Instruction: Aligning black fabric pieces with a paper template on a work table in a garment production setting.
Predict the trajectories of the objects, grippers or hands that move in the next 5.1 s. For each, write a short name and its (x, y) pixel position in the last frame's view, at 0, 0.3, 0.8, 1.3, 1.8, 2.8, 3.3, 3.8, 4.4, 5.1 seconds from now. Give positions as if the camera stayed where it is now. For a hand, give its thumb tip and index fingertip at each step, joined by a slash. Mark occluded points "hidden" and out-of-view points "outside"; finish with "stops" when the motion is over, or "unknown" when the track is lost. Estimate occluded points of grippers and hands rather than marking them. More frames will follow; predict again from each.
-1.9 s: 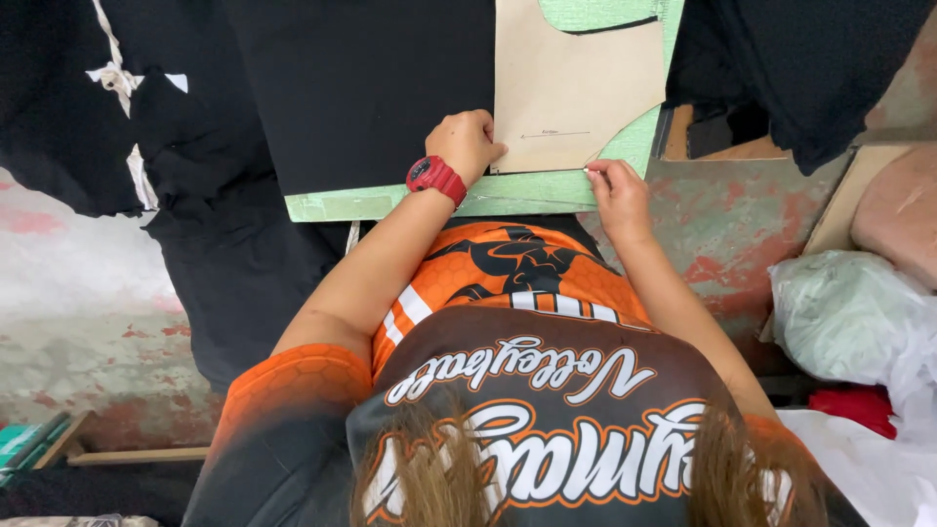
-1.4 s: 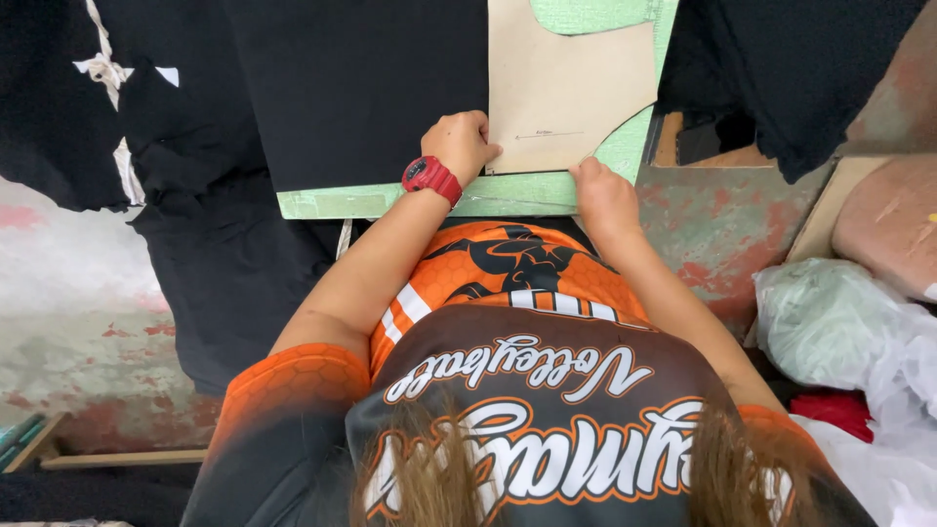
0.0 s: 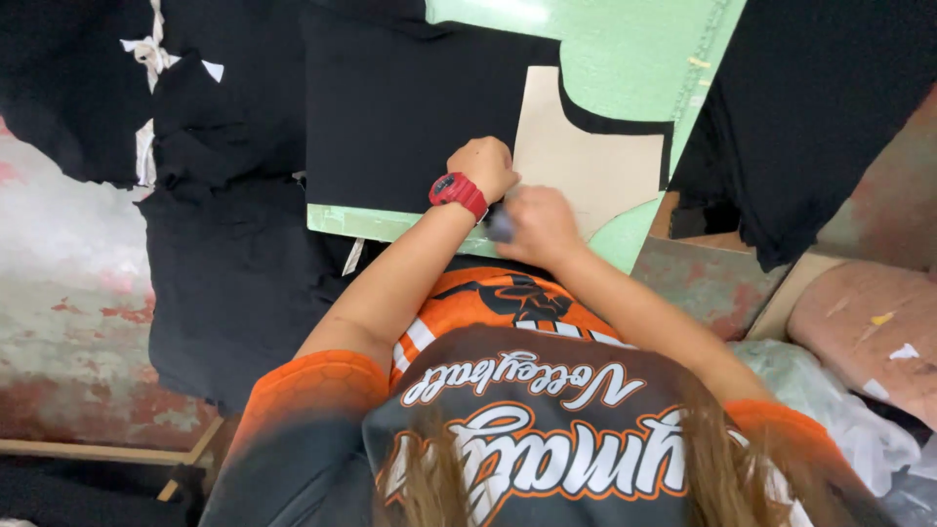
beige paper template: (578, 176) (573, 170) (599, 156) outside outside outside outside hidden hidden hidden
gray thread cone: (501, 225) (583, 228) (698, 202) outside outside stops
black fabric piece: (410, 124) (410, 124) (410, 124) (410, 124) (459, 135) (236, 253) (380, 300) (510, 174) (481, 127) (437, 140)
left hand: (510, 173)/(506, 174) (510, 175)/(506, 174) (532, 159)/(530, 159) outside (414, 59)/(415, 31) outside outside unknown
right hand: (488, 247)/(513, 219) (562, 252)/(600, 227) (672, 199)/(714, 196) outside (608, 64)/(602, 53) (717, 141)/(684, 124) (920, 201)/(930, 172) (925, 236)/outside (661, 251)/(673, 236) (542, 66)/(542, 48)

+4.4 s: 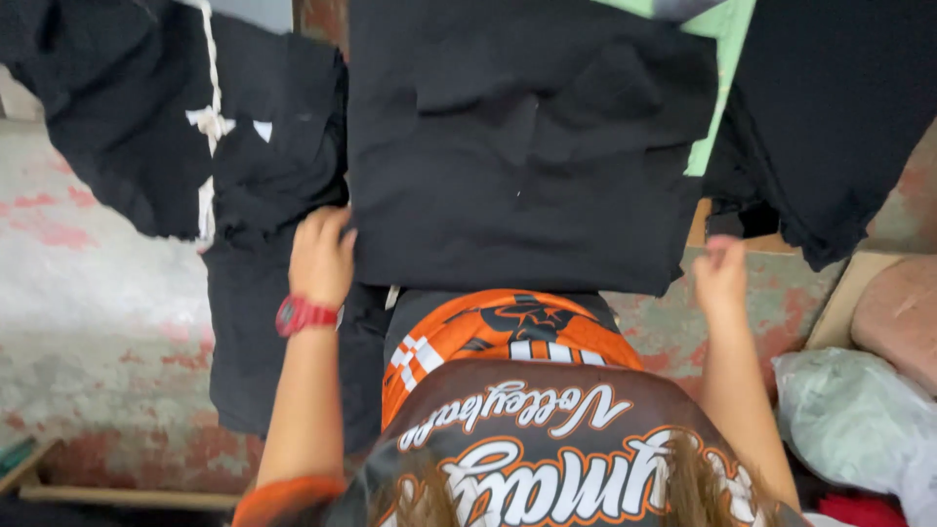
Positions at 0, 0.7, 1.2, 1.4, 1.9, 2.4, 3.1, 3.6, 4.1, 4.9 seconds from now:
black fabric piece: (520, 154) (487, 167) (487, 167) (487, 167) (487, 167) (487, 167) (487, 167) (522, 157) (616, 162) outside
small white chalk: hidden (570, 90) (583, 99) (560, 118) (543, 109) (534, 133) (524, 162) hidden hidden hidden
left hand: (354, 230)/(348, 210) (506, 203)/(493, 134) (523, 179)/(529, 120) (501, 134)/(497, 75) (499, 192)/(486, 122) (492, 177)/(475, 107) (376, 226)/(321, 195) (395, 246)/(356, 224) (392, 258)/(373, 250) outside
right hand: (703, 259)/(714, 243) (567, 95)/(566, 80) (565, 103)/(567, 96) (563, 117)/(553, 108) (547, 109)/(546, 103) (532, 122)/(536, 123) (524, 159)/(528, 155) (679, 200)/(678, 196) (661, 250)/(678, 260) outside

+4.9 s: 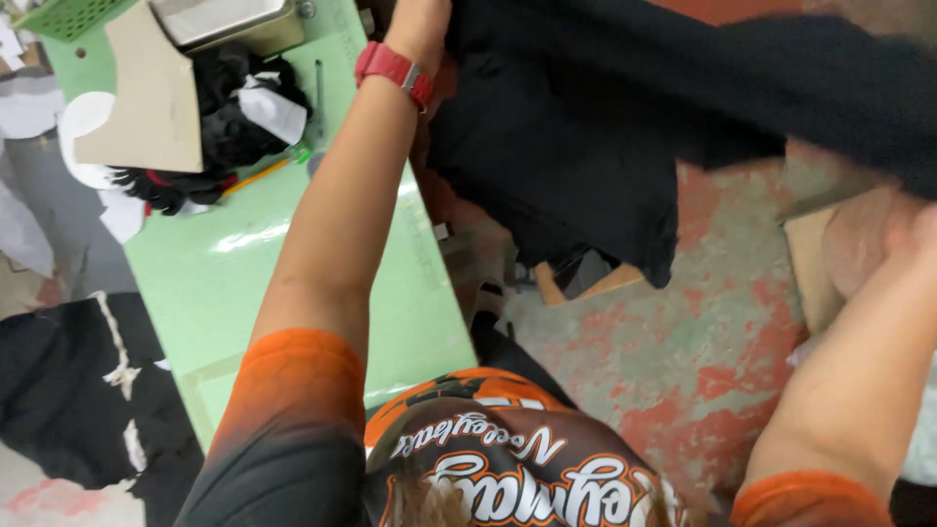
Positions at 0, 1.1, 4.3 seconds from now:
black fabric piece: (270, 516) (270, 516) (244, 443)
left hand: (475, 7)/(468, 8) (242, 462)/(232, 471) outside
right hand: (889, 186)/(889, 196) (490, 184)/(501, 196) (495, 221)/(462, 208)

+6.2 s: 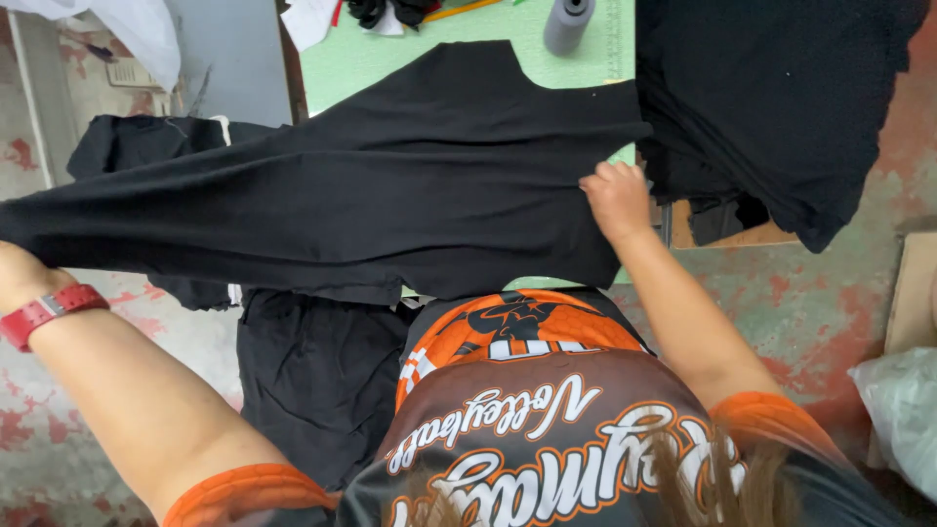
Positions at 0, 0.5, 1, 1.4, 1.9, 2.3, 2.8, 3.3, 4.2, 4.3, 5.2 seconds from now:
black fabric piece: (410, 190) (427, 183) (383, 157) (458, 184) (478, 190) (492, 187) (483, 199) (482, 204) (476, 201) stops
right hand: (577, 185)/(583, 187) (895, 57)/(914, 57) (688, 206)/(702, 230) (613, 246)/(623, 247) (635, 146)/(637, 157) (646, 159)/(656, 160) (654, 212)/(664, 205) (633, 161)/(642, 156) (631, 165)/(638, 165) (622, 155)/(632, 156) (629, 142)/(641, 149)

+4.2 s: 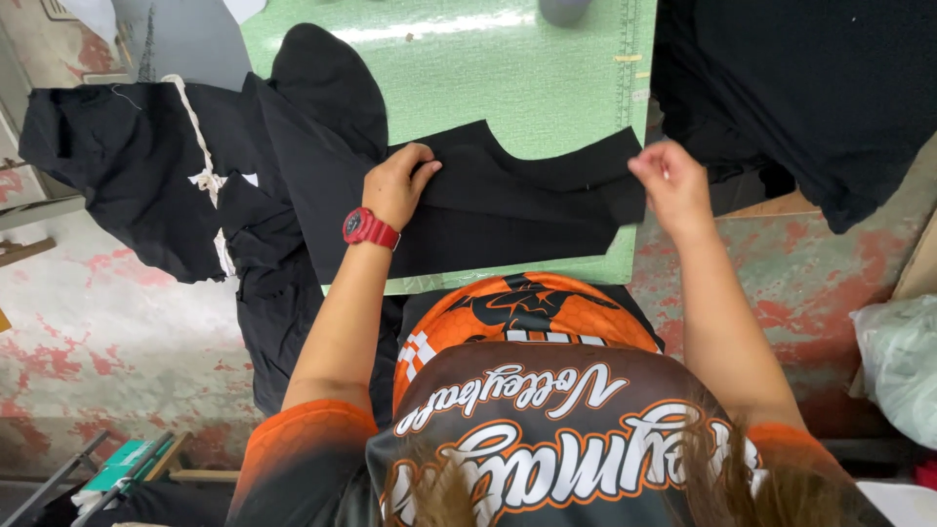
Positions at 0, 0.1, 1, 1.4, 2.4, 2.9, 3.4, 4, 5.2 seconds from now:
black fabric piece: (454, 208) (454, 208) (449, 209) (449, 208) (417, 239) (456, 214) (478, 158) (442, 170) (251, 246)
left hand: (439, 166)/(430, 160) (438, 160)/(429, 154) (454, 139)/(444, 133) (447, 144)/(437, 135) (243, 238)/(233, 238) (397, 162)/(379, 163) (473, 164)/(461, 130) (420, 168)/(401, 143) outside
right hand: (631, 162)/(638, 162) (623, 145)/(635, 145) (631, 134)/(645, 140) (630, 135)/(647, 136) (612, 213)/(631, 201) (637, 196)/(653, 192) (606, 113)/(617, 88) (606, 121)/(617, 82) (540, 334)/(569, 258)

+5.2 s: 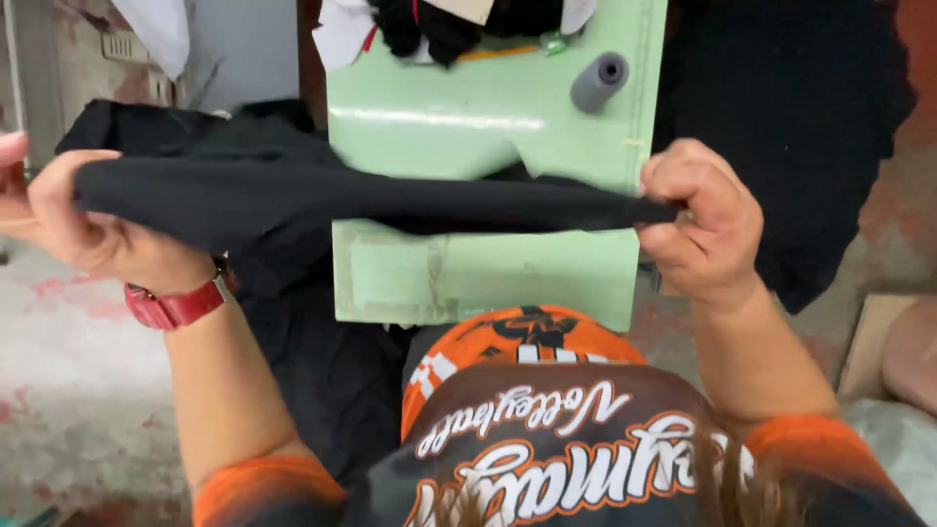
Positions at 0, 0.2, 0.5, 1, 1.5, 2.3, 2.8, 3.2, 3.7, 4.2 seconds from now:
beige paper template: (463, 7) (463, 7) (463, 7) (463, 7) (463, 7) (463, 7) (455, 14) (552, 213) stops
black fabric piece: (366, 198) (343, 201) (412, 251) (473, 212) (478, 206) (460, 194) (430, 208) stops
left hand: (77, 171)/(115, 155) (52, 184)/(76, 169) (210, 263)/(231, 259) (443, 151)/(434, 146) (483, 237)/(462, 192) (568, 235)/(554, 172) (447, 2)/(430, 12) (494, 252)/(489, 242) (506, 248)/(496, 240) (510, 250)/(498, 249)
right hand: (650, 241)/(655, 208) (623, 208)/(646, 201) (618, 253)/(637, 253) (618, 207)/(636, 212) (626, 201)/(638, 177) (619, 151)/(658, 125) (711, 163)/(707, 165) (631, 213)/(627, 212) (616, 201)/(637, 201) (600, 223)/(621, 208)

